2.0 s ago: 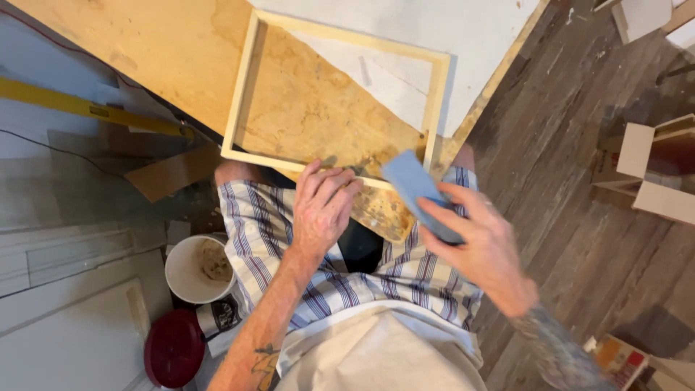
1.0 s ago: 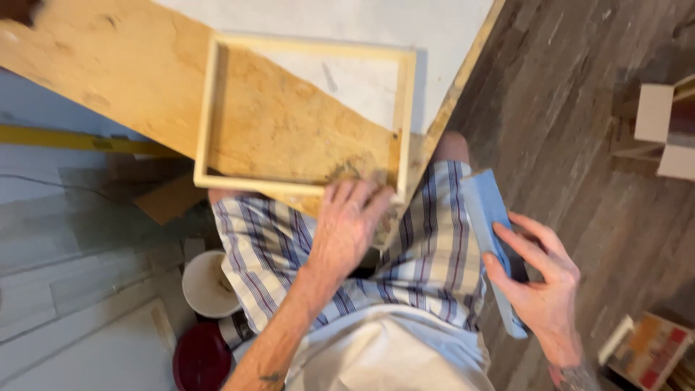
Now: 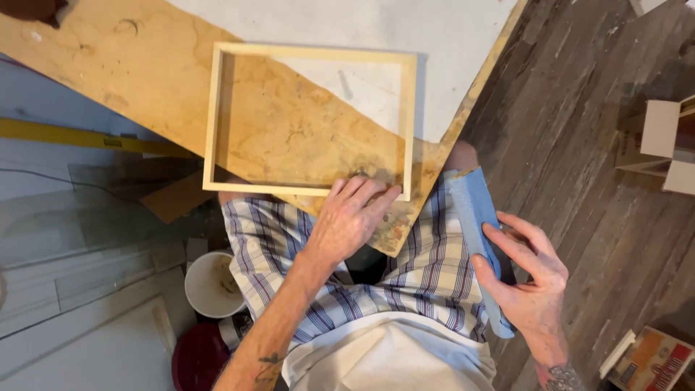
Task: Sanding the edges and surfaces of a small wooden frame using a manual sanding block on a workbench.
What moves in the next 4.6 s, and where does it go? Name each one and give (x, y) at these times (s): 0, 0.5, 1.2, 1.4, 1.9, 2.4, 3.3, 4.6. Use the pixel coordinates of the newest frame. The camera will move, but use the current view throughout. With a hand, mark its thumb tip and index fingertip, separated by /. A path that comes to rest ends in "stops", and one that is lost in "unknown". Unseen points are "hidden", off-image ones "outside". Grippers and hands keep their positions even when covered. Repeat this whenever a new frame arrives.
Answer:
blue sanding block: (483, 252) (467, 239) (407, 204) (429, 204) (422, 188) (411, 203) (433, 194) (408, 214)
left hand: (378, 202)/(397, 186) (381, 208)/(388, 204) (393, 240)/(383, 210) (392, 238)/(385, 209) (394, 240)/(387, 208) (394, 239)/(387, 208) (393, 237)/(384, 210) (391, 239)/(381, 210)
right hand: (478, 253)/(489, 229) (459, 241)/(468, 217) (399, 213)/(398, 186) (411, 213)/(411, 187) (407, 203)/(406, 181) (400, 206)/(400, 186) (416, 207)/(416, 187) (404, 220)/(398, 202)

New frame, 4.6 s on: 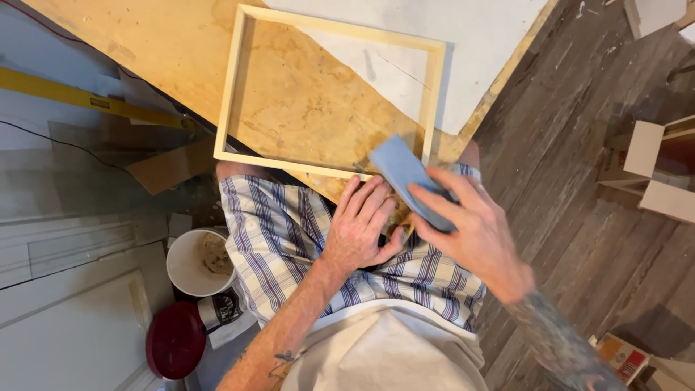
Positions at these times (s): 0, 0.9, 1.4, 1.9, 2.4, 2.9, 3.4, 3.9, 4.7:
light wooden rectangular frame: (330, 98) (330, 97) (331, 99) (330, 99) (328, 99) (328, 96) (327, 98) (331, 100) (372, 82)
blue sanding block: (424, 203) (427, 206) (429, 196) (451, 197) (448, 213) (432, 206) (443, 199) (530, 259) (556, 254)
left hand: (403, 227)/(396, 197) (403, 227)/(396, 199) (403, 227)/(396, 199) (403, 227)/(396, 199) (402, 227)/(396, 198) (402, 226)/(395, 198) (402, 225)/(396, 197) (432, 223)/(423, 176) (369, 189)/(389, 165)
right hand: (418, 209)/(415, 190) (412, 206)/(421, 181) (411, 201)/(419, 178) (428, 203)/(432, 182) (433, 214)/(434, 193) (424, 215)/(424, 193) (429, 211)/(430, 189) (520, 258)/(530, 231) (546, 256)/(565, 228)

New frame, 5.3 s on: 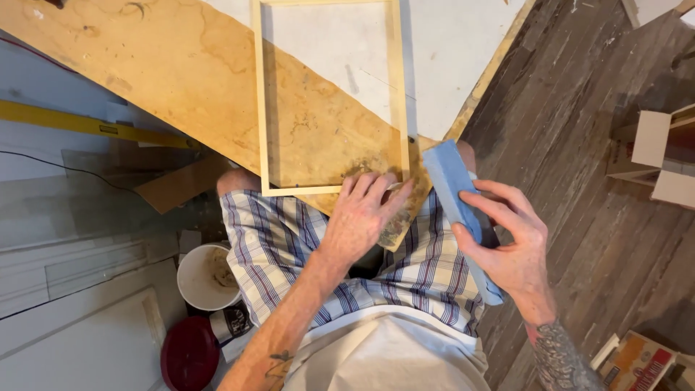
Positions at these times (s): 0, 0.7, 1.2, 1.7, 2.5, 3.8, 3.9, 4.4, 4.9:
blue sanding block: (467, 223) (452, 210) (417, 209) (423, 193) (424, 211) (435, 206) (417, 196) (430, 206) (402, 208)
left hand: (394, 199)/(408, 187) (377, 204)/(384, 196) (370, 210)/(375, 193) (368, 211)/(373, 195) (365, 212)/(371, 195) stops
right hand: (455, 221)/(461, 195) (437, 212)/(443, 186) (408, 215)/(407, 194) (409, 202)/(409, 182) (413, 213)/(411, 192) (414, 207)/(414, 187) (403, 204)/(404, 184) (412, 209)/(414, 188) (391, 211)/(392, 190)

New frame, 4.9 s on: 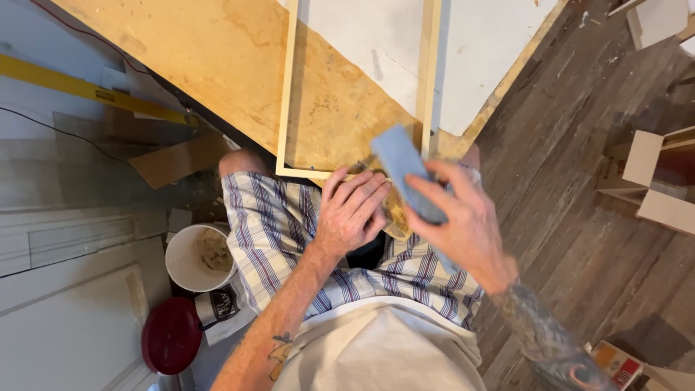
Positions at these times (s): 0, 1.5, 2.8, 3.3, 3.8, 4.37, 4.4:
blue sanding block: (419, 200) (438, 184) (429, 180) (432, 205) (429, 185) (446, 186) (439, 184)
right hand: (407, 202)/(411, 181) (422, 197)/(426, 174) (409, 188)/(417, 166) (419, 209)/(422, 186) (414, 194)/(417, 172) (426, 198)/(429, 176) (421, 194)/(424, 172)

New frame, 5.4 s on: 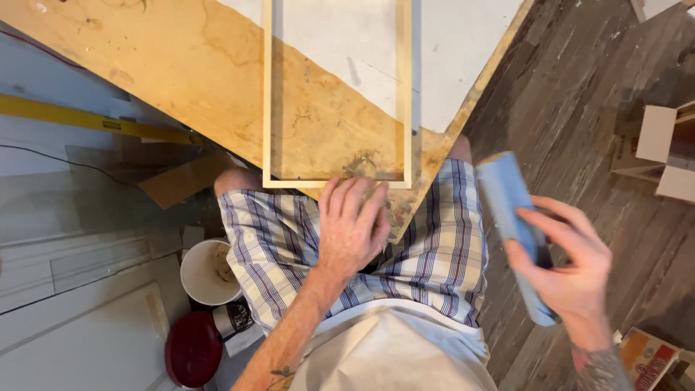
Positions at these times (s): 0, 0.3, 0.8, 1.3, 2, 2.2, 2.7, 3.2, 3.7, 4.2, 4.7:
light wooden rectangular frame: (338, 83) (337, 83) (350, 96) (356, 99) (346, 88) (344, 88) (323, 95) (319, 105) (319, 105) (314, 106) (311, 105)
blue sanding block: (520, 239) (520, 256) (526, 258) (524, 259) (520, 256) (521, 255) (542, 255) (513, 243) (476, 217) (430, 196) (413, 192)
left hand: (384, 209)/(384, 187) (418, 218)/(408, 178) (407, 207)/(415, 192) (442, 275)/(451, 255) (388, 210)/(379, 194) (422, 142)/(399, 116) (328, 178)/(338, 162) (361, 195)/(380, 168) (383, 189)/(400, 181) (372, 189)/(379, 177) (368, 192)/(375, 181)
right hand: (509, 244)/(518, 215) (514, 254)/(525, 228) (518, 255)/(528, 231) (516, 256)/(525, 231) (512, 254)/(521, 229) (513, 252)/(521, 226) (536, 252)/(549, 226) (505, 243)/(518, 218) (467, 220)/(474, 194) (418, 200)/(419, 180) (405, 196)/(406, 175)

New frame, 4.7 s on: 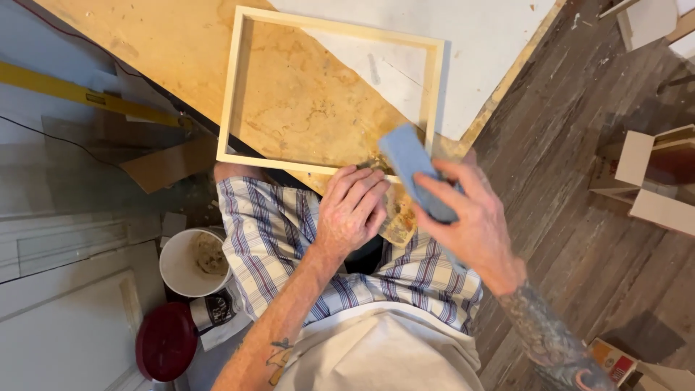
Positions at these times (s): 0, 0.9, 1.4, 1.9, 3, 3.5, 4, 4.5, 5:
blue sanding block: (427, 195) (432, 197) (456, 195) (435, 203) (448, 185) (432, 207) (438, 185) (442, 209) (431, 182)
right hand: (417, 199)/(422, 178) (419, 202)/(421, 180) (434, 198)/(437, 176) (426, 211)/(425, 189) (430, 197)/(432, 174) (422, 213)/(420, 190) (421, 194)/(427, 173) (428, 211)/(430, 189) (417, 192)/(421, 168)

